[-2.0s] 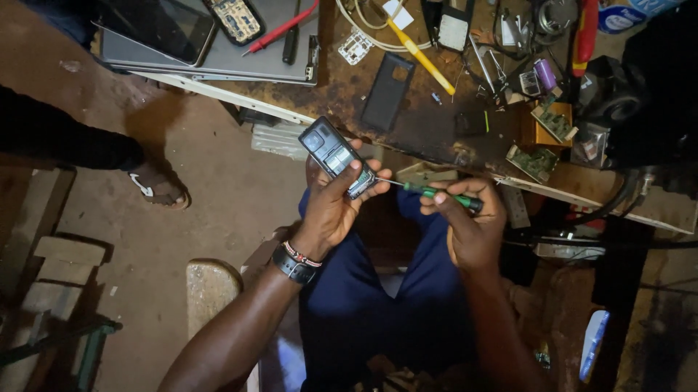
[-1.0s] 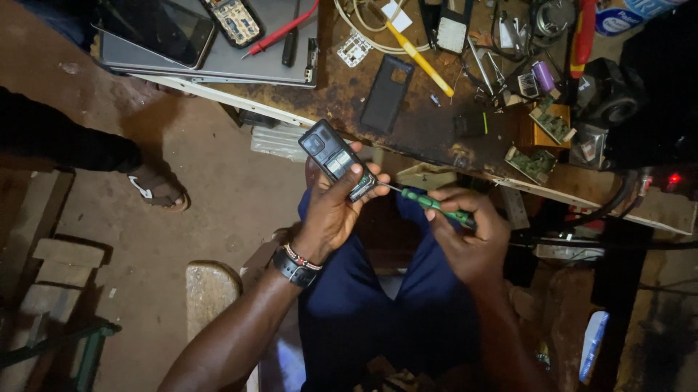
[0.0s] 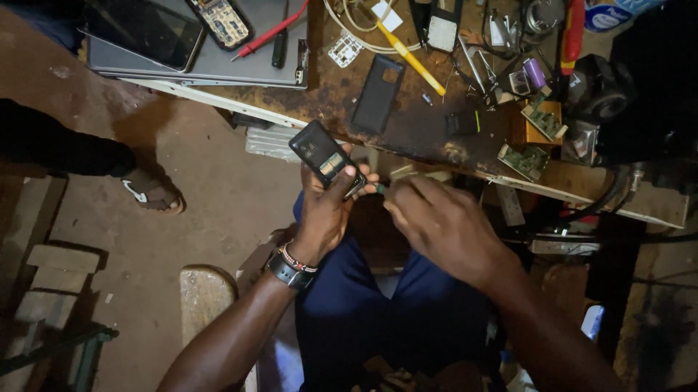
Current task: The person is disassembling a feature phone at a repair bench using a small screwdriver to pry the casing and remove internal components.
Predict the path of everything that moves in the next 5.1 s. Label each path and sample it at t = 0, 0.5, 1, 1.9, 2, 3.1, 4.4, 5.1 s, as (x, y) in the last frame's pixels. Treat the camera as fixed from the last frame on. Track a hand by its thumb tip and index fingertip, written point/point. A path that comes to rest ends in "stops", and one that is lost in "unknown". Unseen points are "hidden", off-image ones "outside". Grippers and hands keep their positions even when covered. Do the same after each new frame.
right hand: (384, 200)/(396, 203) (398, 210)/(392, 203) (416, 210)/(403, 207) (384, 200)/(396, 192) (385, 198)/(395, 194) (371, 188)/(386, 188) (376, 189)/(390, 181) (376, 192)/(390, 187)

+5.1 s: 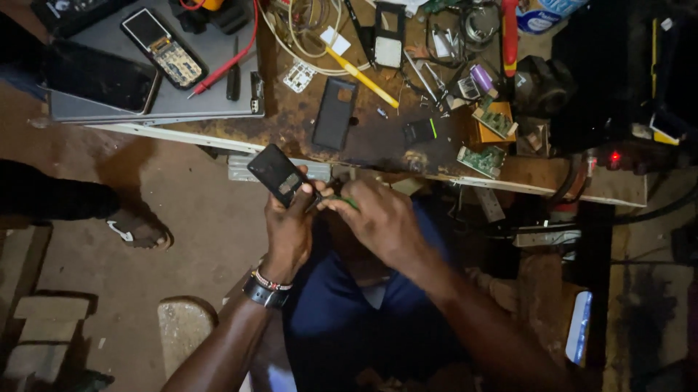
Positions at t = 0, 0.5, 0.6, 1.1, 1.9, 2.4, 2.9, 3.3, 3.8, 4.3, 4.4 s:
black feature phone with open back: (282, 179) (278, 178) (281, 177) (281, 176) (294, 181) (304, 186) (318, 200) (328, 198) (305, 188) (307, 194) (308, 195)
green-handled screwdriver: (347, 201) (346, 201) (347, 202) (334, 200) (372, 125) (396, 79) stops
left hand: (308, 187)/(300, 169) (305, 185)/(298, 168) (307, 185)/(299, 167) (308, 187)/(301, 170) (315, 190)/(312, 173) (274, 180)/(332, 171) (292, 190)/(346, 184) (304, 189)/(348, 173) (295, 185)/(320, 172) (291, 184)/(324, 174) (292, 185)/(325, 174)
right hand: (329, 205)/(342, 199) (334, 206)/(343, 191) (337, 208)/(343, 195) (329, 210)/(341, 207) (420, 123)/(419, 106) (374, 148)/(373, 143) (391, 173)/(390, 166) (390, 172)/(388, 166) (390, 175)/(389, 168) (366, 163)/(363, 153) (355, 161)/(351, 149)

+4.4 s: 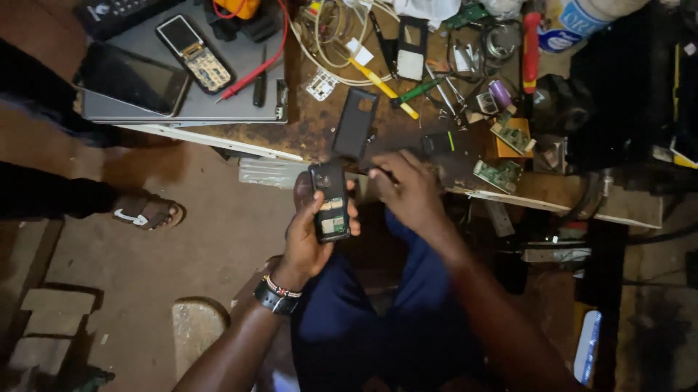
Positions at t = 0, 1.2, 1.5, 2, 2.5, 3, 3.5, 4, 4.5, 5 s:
black feature phone with open back: (330, 201) (362, 215) (397, 231) (429, 220) (417, 223) (387, 201) (382, 198) (377, 193) (383, 202) (386, 207)
black phone back cover: (354, 124) (354, 124) (354, 124) (354, 124) (354, 124) (354, 124) (354, 124) (354, 124) (354, 122) (388, 93)
left hand: (316, 191)/(348, 181) (356, 216)/(378, 204) (396, 229)/(410, 221) (422, 216)/(444, 212) (394, 210)/(435, 207) (364, 188)/(409, 182) (367, 183)/(400, 186) (362, 179)/(396, 181) (370, 191)/(399, 195) (376, 194)/(404, 198)
right hand: (378, 170)/(375, 158) (454, 234)/(452, 226) (481, 235)/(476, 229) (577, 258)/(565, 267) (563, 256)/(557, 260) (505, 205)/(504, 215) (433, 93)/(436, 78) (419, 75)/(418, 61) (374, 125)/(371, 121) (408, 105)/(399, 102)

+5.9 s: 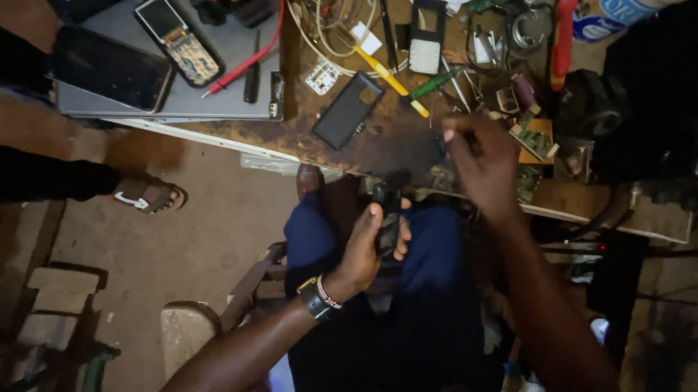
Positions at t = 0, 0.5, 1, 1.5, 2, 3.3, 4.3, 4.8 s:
black feature phone with open back: (385, 221) (374, 204) (380, 209) (386, 214) (388, 217) (380, 203) (397, 216) (394, 216)
black battery with green stripe: (440, 145) (440, 145) (440, 145) (440, 145) (440, 145) (440, 145) (446, 145) (466, 111)
left hand: (375, 206)/(407, 206) (352, 190)/(398, 189) (356, 192)/(407, 190) (362, 195)/(414, 195) (367, 197)/(418, 200) (358, 185)/(415, 184) (383, 198)/(419, 208) (379, 199)/(417, 206)
right hand: (447, 132)/(441, 127) (445, 170)/(441, 163) (443, 172)/(441, 166) (444, 172)/(442, 164) (446, 172)/(444, 165) (449, 171)/(446, 165) (431, 155)/(458, 128) (473, 110)/(484, 91)

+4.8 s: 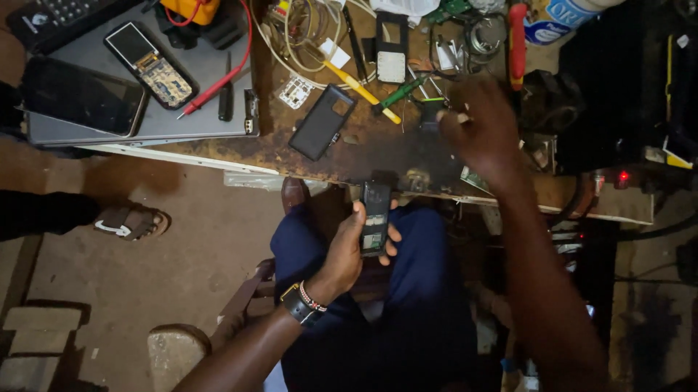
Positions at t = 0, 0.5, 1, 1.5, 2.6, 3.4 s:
black feature phone with open back: (375, 219) (375, 218) (383, 224) (382, 224) (362, 207) (369, 217)
left hand: (358, 203)/(396, 207) (358, 205)/(397, 204) (369, 211)/(404, 212) (368, 208)/(405, 210) (336, 195)/(392, 192) (346, 203)/(399, 200)
right hand: (439, 113)/(448, 94) (461, 112)/(462, 101) (466, 114)/(464, 99) (505, 107)/(505, 101) (456, 90)/(466, 72) (376, 74)/(391, 56)

